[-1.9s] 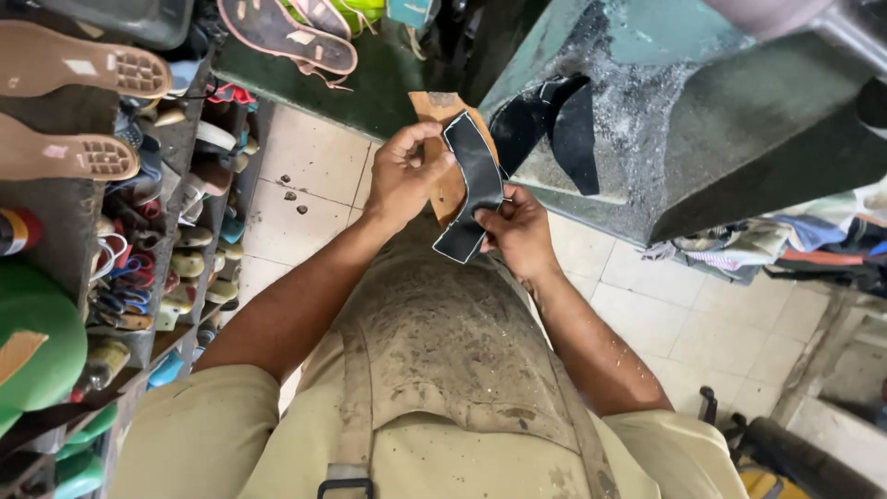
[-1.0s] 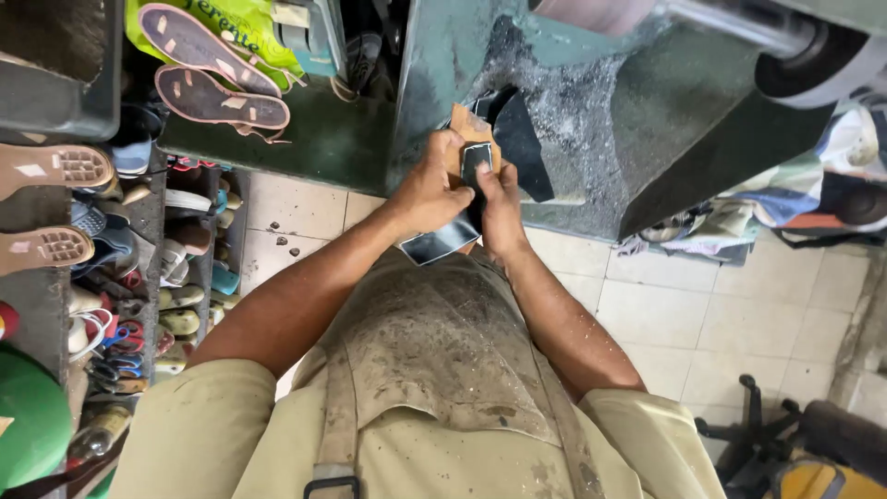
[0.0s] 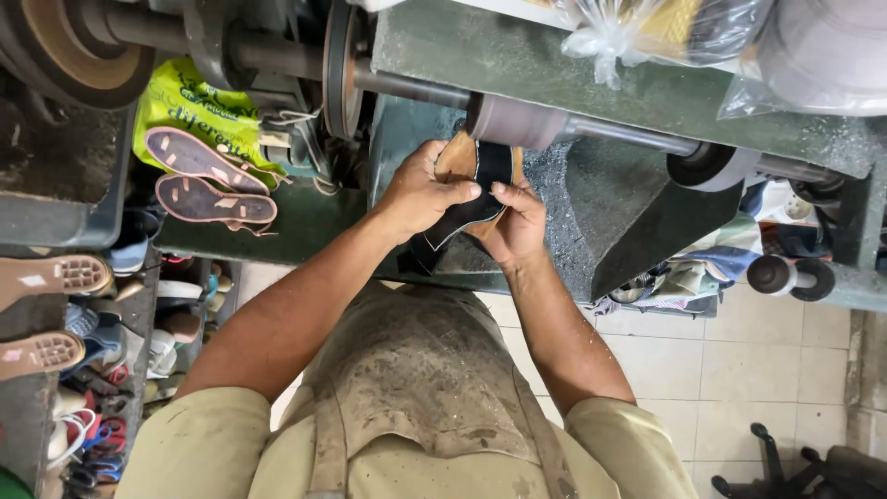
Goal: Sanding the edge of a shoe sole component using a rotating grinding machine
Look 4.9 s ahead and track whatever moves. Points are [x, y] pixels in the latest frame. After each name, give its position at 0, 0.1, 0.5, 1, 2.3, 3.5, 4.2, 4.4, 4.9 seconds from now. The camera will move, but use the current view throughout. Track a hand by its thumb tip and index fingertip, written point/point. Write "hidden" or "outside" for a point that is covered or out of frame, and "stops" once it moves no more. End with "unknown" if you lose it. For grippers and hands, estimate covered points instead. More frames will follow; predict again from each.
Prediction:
tan sole-shaped backing piece: [474, 173] [475, 173] [475, 168] [468, 167] [475, 175] [468, 173] [466, 157] [465, 165] [471, 154]
curved black strip with white outline: [485, 194] [486, 194] [485, 197] [481, 188] [490, 195] [482, 191] [482, 176] [480, 183] [488, 175]
left hand: [480, 189]/[465, 149] [483, 187]/[462, 146] [488, 190]/[471, 146] [473, 184]/[461, 151] [482, 199]/[476, 164] [479, 188]/[471, 159] [476, 174]/[465, 148] [480, 183]/[469, 152] [482, 176]/[473, 155]
right hand: [488, 192]/[489, 154] [492, 186]/[494, 149] [487, 189]/[492, 162] [486, 178]/[490, 144] [495, 206]/[483, 165] [483, 200]/[480, 156] [484, 202]/[479, 158] [486, 211]/[481, 163] [487, 190]/[487, 153]

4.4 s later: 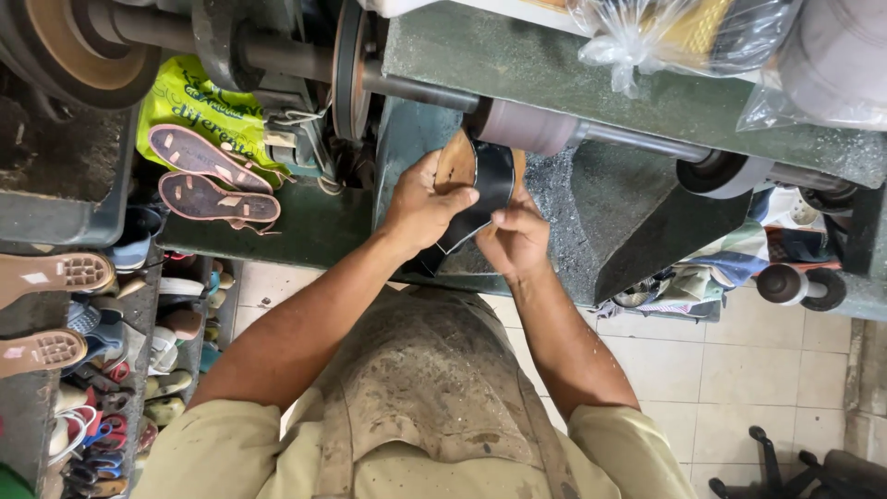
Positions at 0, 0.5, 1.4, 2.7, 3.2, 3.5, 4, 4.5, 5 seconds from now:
tan sole-shaped backing piece: [471, 173] [477, 162] [474, 164] [460, 179] [458, 191] [464, 190] [458, 188] [454, 177] [465, 182]
curved black strip with white outline: [486, 191] [494, 183] [481, 192] [476, 202] [479, 217] [479, 217] [477, 212] [470, 204] [479, 202]
left hand: [486, 191]/[476, 160] [488, 184]/[479, 162] [466, 194]/[481, 174] [461, 180]/[471, 122] [471, 198]/[467, 149] [474, 194]/[466, 157] [464, 207]/[457, 143] [465, 192]/[464, 131] [456, 181]/[485, 152]
right hand: [492, 220]/[487, 172] [493, 199]/[493, 162] [488, 180]/[489, 155] [482, 201]/[482, 181] [478, 226]/[478, 208] [484, 207]/[486, 191] [482, 207]/[486, 193] [478, 192]/[480, 182] [488, 191]/[492, 177]

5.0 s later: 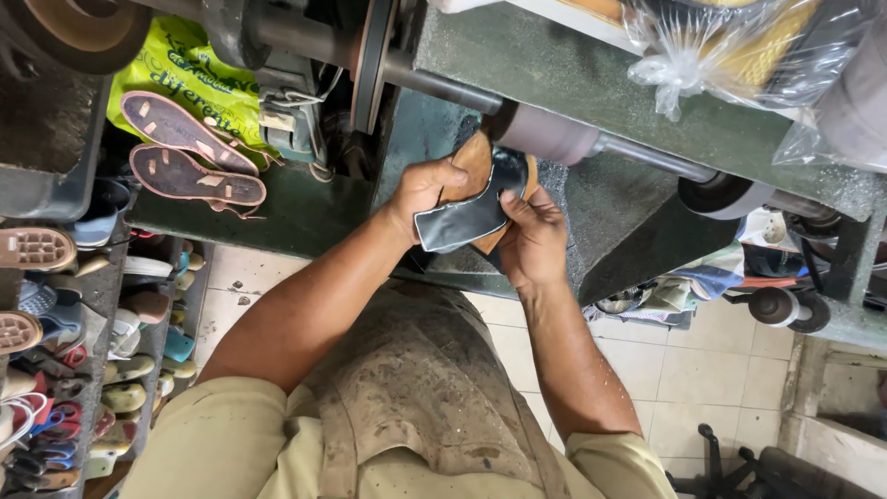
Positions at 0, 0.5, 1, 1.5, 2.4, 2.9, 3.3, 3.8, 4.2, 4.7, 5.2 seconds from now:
tan sole-shaped backing piece: [480, 180] [487, 183] [476, 153] [485, 154] [456, 187] [432, 229] [437, 236] [439, 216] [441, 210] [459, 201] [482, 178]
curved black strip with white outline: [492, 202] [499, 208] [489, 173] [498, 173] [467, 209] [438, 258] [444, 246] [451, 219] [456, 214] [468, 203] [488, 175]
left hand: [472, 179]/[503, 152] [473, 203]/[499, 179] [478, 176]/[479, 156] [492, 191]/[487, 170] [454, 211]/[448, 189] [437, 258]/[446, 233] [437, 252]/[444, 225] [450, 244]/[445, 204] [445, 225]/[437, 212] [478, 222]/[450, 183] [467, 193]/[452, 141]
right hand: [502, 192]/[506, 177] [506, 200]/[510, 187] [491, 172]/[498, 160] [503, 185]/[510, 168] [493, 197]/[504, 183] [449, 226]/[454, 222] [461, 183]/[460, 183] [457, 229]/[457, 240] [459, 240]/[460, 254] [470, 215]/[475, 203] [487, 193]/[491, 165]

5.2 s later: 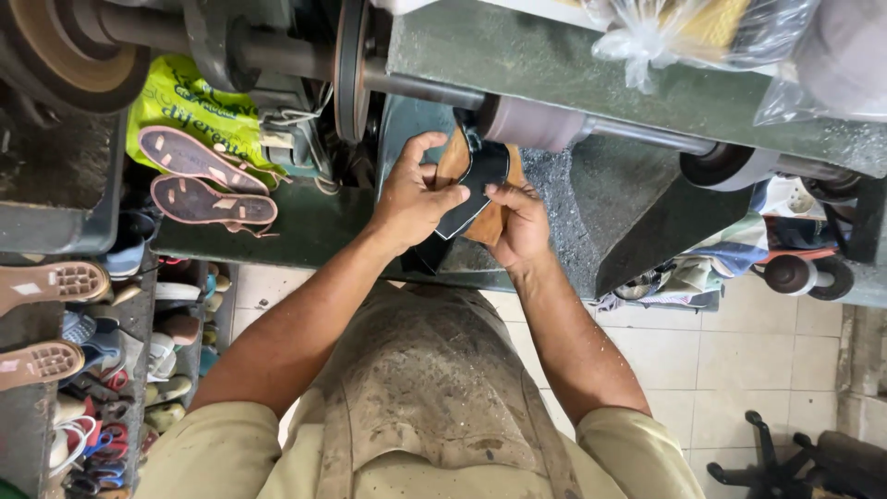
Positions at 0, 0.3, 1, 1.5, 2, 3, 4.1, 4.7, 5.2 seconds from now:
tan sole-shaped backing piece: [477, 175] [477, 164] [476, 158] [474, 178] [476, 183] [477, 179] [487, 189] stops
curved black strip with white outline: [482, 172] [481, 161] [477, 158] [479, 176] [482, 180] [486, 180] [493, 195] [493, 186] [498, 188]
left hand: [464, 191]/[445, 142] [465, 173]/[445, 136] [464, 174]/[462, 136] [465, 200]/[464, 159] [477, 203]/[477, 162] [479, 195]/[477, 174] [480, 178]/[474, 165] [475, 199]/[480, 151] [478, 212]/[486, 155]
right hand: [482, 189]/[484, 161] [484, 176]/[485, 146] [484, 171]/[487, 137] [476, 197]/[482, 166] [478, 199]/[483, 173] [483, 199]/[488, 167] [488, 202]/[494, 183] stops

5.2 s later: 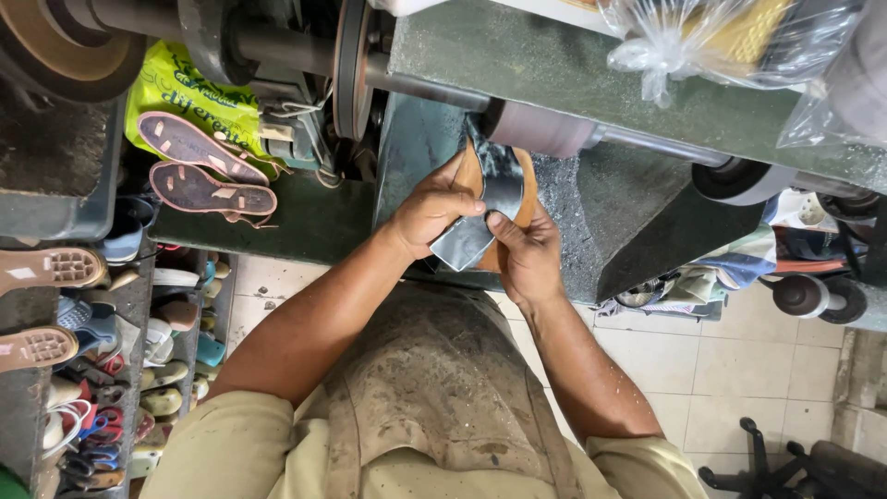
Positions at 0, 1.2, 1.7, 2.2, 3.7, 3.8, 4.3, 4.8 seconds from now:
tan sole-shaped backing piece: [491, 194] [473, 145] [490, 154] [497, 161] [440, 222] [433, 226] [449, 200] [484, 160]
curved black strip with white outline: [499, 194] [479, 150] [499, 161] [503, 167] [453, 242] [443, 230] [458, 202] [497, 163]
left hand: [477, 217]/[488, 159] [473, 171]/[470, 125] [491, 190]/[489, 158] [494, 187]/[488, 168] [453, 252]/[446, 240] [451, 235]/[441, 225] [451, 233]/[459, 196] [488, 202]/[497, 158]
right hand: [487, 211]/[493, 195] [474, 179]/[485, 156] [492, 183]/[505, 163] [495, 190]/[508, 173] [496, 224]/[513, 199] [470, 251]/[482, 236] [476, 244]/[498, 222] [509, 186]/[527, 174]

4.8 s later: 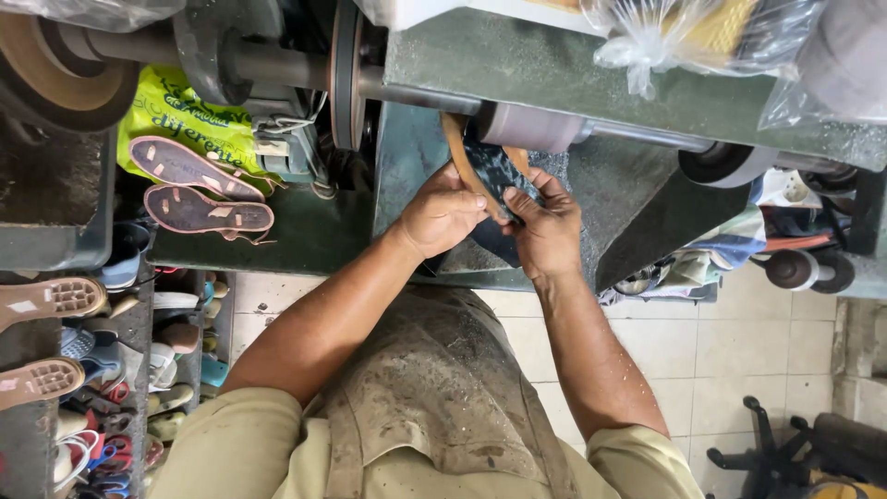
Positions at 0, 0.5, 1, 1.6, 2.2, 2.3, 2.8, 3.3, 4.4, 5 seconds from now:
tan sole-shaped backing piece: [481, 164] [483, 158] [479, 147] [481, 153] [449, 198] [448, 201] [445, 216] [456, 218] [488, 162] [468, 142]
curved black strip with white outline: [493, 166] [500, 161] [499, 154] [501, 157] [463, 206] [463, 211] [467, 229] [438, 229] [480, 168] [488, 156]
left hand: [488, 205]/[493, 162] [498, 202]/[498, 165] [513, 182]/[508, 163] [516, 190]/[510, 171] [467, 220]/[458, 208] [467, 218]/[459, 206] [426, 202]/[432, 208] [425, 210]/[435, 214] [495, 202]/[490, 168] [493, 164]/[489, 145]
right hand: [507, 188]/[524, 175] [507, 179]/[519, 168] [505, 160]/[517, 158] [505, 168]/[517, 165] [464, 244]/[475, 230] [468, 241]/[476, 240] [484, 245]/[488, 251] [460, 251]/[463, 247] [501, 191]/[512, 188] [497, 163]/[501, 155]

